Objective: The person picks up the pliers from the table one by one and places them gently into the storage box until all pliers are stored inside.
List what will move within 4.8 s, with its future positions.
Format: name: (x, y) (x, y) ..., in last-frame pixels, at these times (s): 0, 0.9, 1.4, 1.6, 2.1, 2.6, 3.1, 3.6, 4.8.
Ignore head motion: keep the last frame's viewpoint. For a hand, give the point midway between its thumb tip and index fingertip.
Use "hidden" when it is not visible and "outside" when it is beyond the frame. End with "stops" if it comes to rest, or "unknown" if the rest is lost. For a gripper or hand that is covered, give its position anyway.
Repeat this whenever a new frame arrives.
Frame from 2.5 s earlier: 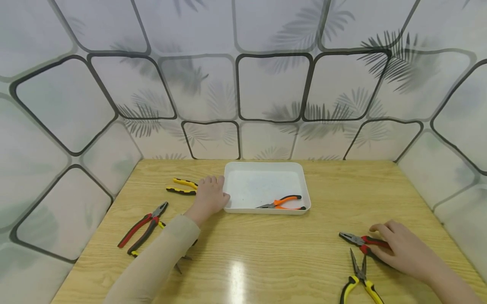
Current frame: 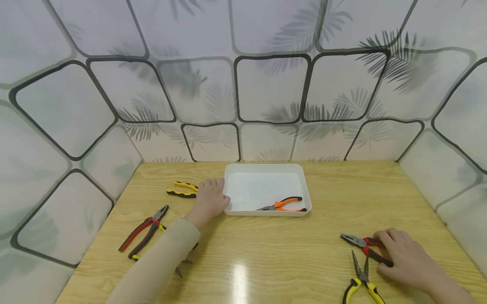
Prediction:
red and black combination pliers: (365, 245) (365, 245) (366, 245) (367, 245) (368, 243) (369, 241) (368, 235) (365, 230) (353, 220)
right hand: (374, 251) (374, 252) (373, 252) (374, 251) (376, 248) (376, 244) (376, 241) (372, 235) (359, 224)

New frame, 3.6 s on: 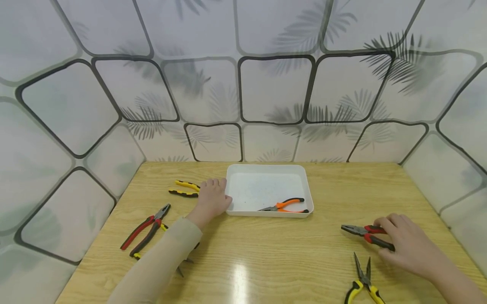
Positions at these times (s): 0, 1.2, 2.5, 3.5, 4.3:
red and black combination pliers: (368, 232) (355, 222) (341, 217) (331, 212) (319, 206)
right hand: (375, 238) (362, 226) (348, 219) (339, 215) (328, 209)

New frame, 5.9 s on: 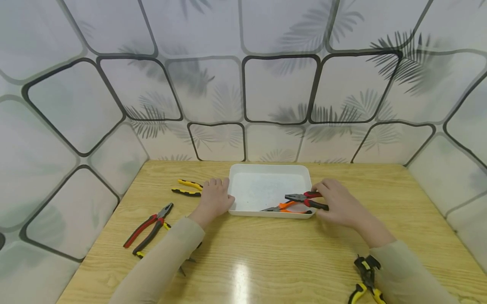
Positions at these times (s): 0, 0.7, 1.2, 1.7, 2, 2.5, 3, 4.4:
red and black combination pliers: (307, 198) (298, 196) (294, 196) (290, 194) (289, 195) (285, 193) (282, 193) (280, 192)
right hand: (314, 201) (305, 198) (298, 198) (294, 197) (292, 197) (291, 195) (290, 195) (288, 192)

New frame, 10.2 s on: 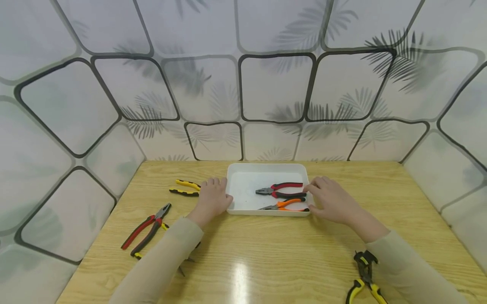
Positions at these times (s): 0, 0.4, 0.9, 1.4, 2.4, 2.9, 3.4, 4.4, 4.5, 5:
right hand: (306, 199) (308, 199) (311, 202) (312, 204) (319, 211) (323, 216) (325, 220) (330, 232) (331, 233) (336, 243)

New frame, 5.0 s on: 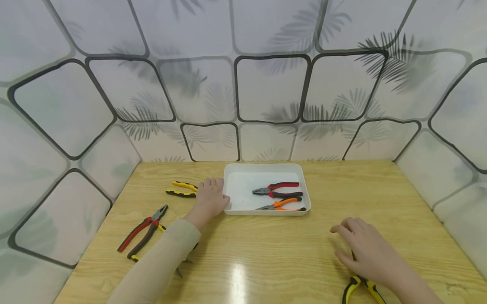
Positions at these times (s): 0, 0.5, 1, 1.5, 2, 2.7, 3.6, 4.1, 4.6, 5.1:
yellow and black needle-nose pliers: (361, 279) (361, 279) (361, 279) (361, 279) (361, 279) (362, 276) (359, 275) (358, 271) (360, 269) (363, 265)
right hand: (332, 241) (338, 250) (345, 258) (353, 264) (358, 268) (355, 270) (346, 276) (349, 275) (354, 280) (359, 272)

